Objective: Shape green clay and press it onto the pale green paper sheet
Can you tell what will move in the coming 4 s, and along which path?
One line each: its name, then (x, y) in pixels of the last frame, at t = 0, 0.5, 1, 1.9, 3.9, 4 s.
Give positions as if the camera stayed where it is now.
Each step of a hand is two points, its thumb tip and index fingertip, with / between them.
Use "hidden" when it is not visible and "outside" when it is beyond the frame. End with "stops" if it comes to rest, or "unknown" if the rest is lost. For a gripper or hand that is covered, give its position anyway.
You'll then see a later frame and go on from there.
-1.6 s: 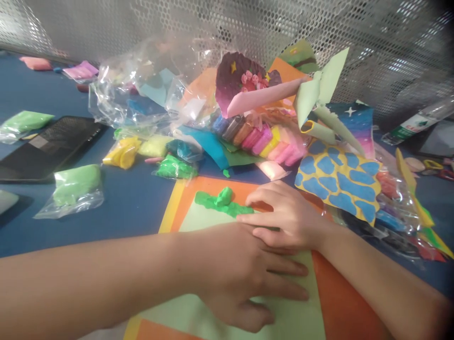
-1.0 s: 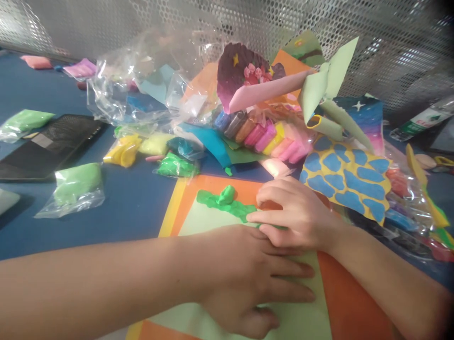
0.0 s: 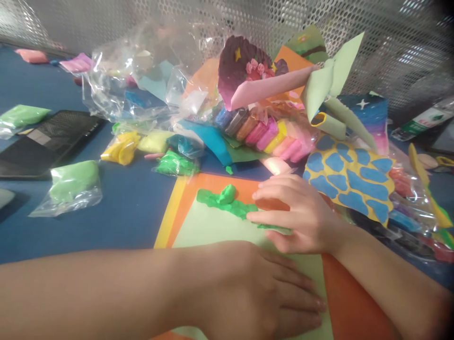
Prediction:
large piece of green clay: (229, 206) (229, 206) (229, 206) (228, 205) (234, 220) (226, 222)
left hand: outside/(320, 324) outside/(322, 326) outside/(318, 327) outside/(318, 322) (335, 307)/(332, 278) outside/(349, 336)
right hand: (264, 228)/(253, 222) (266, 233)/(255, 226) (266, 215)/(255, 208) (266, 221)/(253, 216) (271, 209)/(252, 211) (254, 224)/(233, 224)

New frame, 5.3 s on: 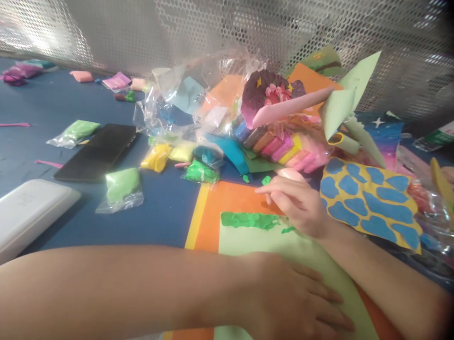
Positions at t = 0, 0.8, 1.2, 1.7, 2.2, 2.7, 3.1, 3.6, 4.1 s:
large piece of green clay: (252, 221) (241, 217) (239, 220) (236, 220) (235, 220) (236, 220) (237, 218) (240, 222) (240, 222)
right hand: (273, 194)/(254, 195) (241, 229)/(228, 223) (241, 224)/(225, 221) (246, 229)/(235, 224) (254, 224)/(241, 226) (252, 219)/(242, 223) (249, 226)/(232, 222) (241, 247)/(221, 220) (242, 256)/(224, 208)

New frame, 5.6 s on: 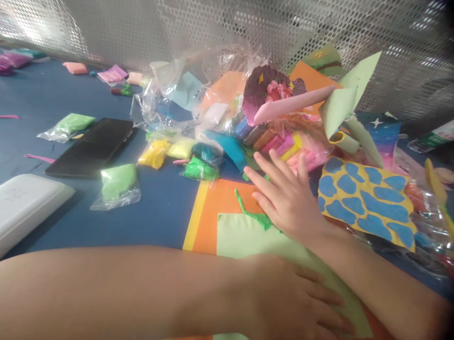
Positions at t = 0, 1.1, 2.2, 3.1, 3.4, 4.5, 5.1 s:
pale green paper sheet: (278, 269) (278, 269) (260, 277) (254, 282) (255, 279) (245, 268) (228, 284)
large piece of green clay: (257, 216) (265, 198) (273, 220) (275, 218) (277, 180) hidden hidden
left hand: outside outside outside outside outside (286, 252)/(299, 223) (260, 275)/(275, 242)
right hand: (252, 198)/(240, 174) (269, 184)/(259, 159) (281, 211)/(283, 209) (289, 208)/(286, 207) (292, 173)/(289, 172) (305, 192)/(297, 206) (261, 208)/(252, 211)

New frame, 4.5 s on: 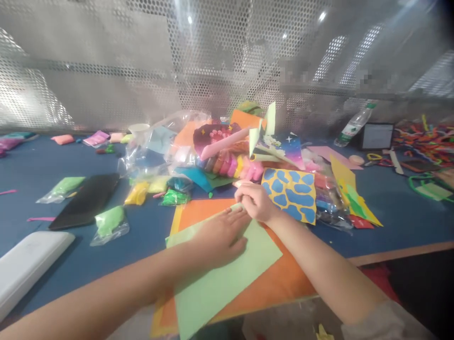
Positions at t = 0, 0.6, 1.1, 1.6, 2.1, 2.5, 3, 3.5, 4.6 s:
pale green paper sheet: (219, 264) (205, 279) (205, 275) (201, 267) (197, 268) (197, 268) (198, 270) (212, 277) (213, 282)
left hand: (244, 242)/(252, 220) (225, 263)/(237, 238) (203, 262)/(207, 229) (202, 252)/(206, 222) (173, 227)/(188, 216) (176, 231)/(192, 224) (205, 330)/(215, 275) (206, 326)/(241, 305) outside/(246, 298)
right hand: (243, 197)/(241, 207) (224, 216)/(221, 220) (226, 217)/(222, 219) (225, 215)/(219, 218) (231, 205)/(221, 198) (225, 215)/(215, 217) (209, 228)/(207, 230) (209, 230)/(210, 235) (211, 193)/(211, 197)

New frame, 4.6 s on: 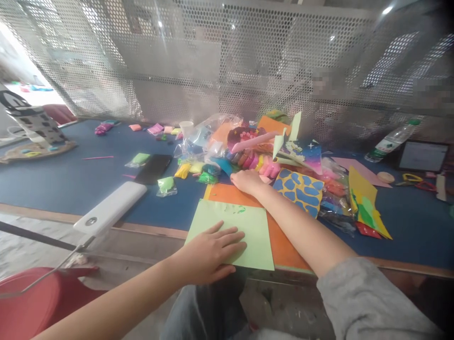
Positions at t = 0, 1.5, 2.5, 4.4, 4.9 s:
pale green paper sheet: (229, 232) (231, 220) (246, 233) stops
left hand: (234, 270)/(250, 247) (217, 217)/(215, 207) (243, 219)/(245, 205) (263, 211)/(269, 177) (265, 215)/(277, 184)
right hand: (234, 179)/(233, 182) (259, 215)/(262, 225) (243, 194)/(236, 195) unknown

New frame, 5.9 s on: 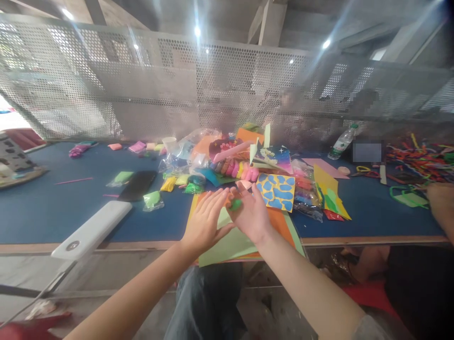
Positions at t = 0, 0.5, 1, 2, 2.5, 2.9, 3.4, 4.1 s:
large piece of green clay: (236, 204) (219, 206) (221, 209) (213, 213) (218, 223) (218, 226) (220, 218) (235, 196)
left hand: (236, 225)/(229, 191) (223, 209)/(222, 208) (211, 209)/(218, 217) (221, 216)/(221, 213) (218, 229)/(220, 219) (216, 233)/(218, 219) (213, 228)/(216, 215) (216, 231)/(215, 210)
right hand: (251, 182)/(242, 188) (224, 209)/(220, 202) (232, 202)/(231, 203) (220, 210)/(221, 211) (221, 228)/(219, 219) (223, 229)/(220, 221) (225, 217)/(221, 212) (239, 196)/(238, 193)

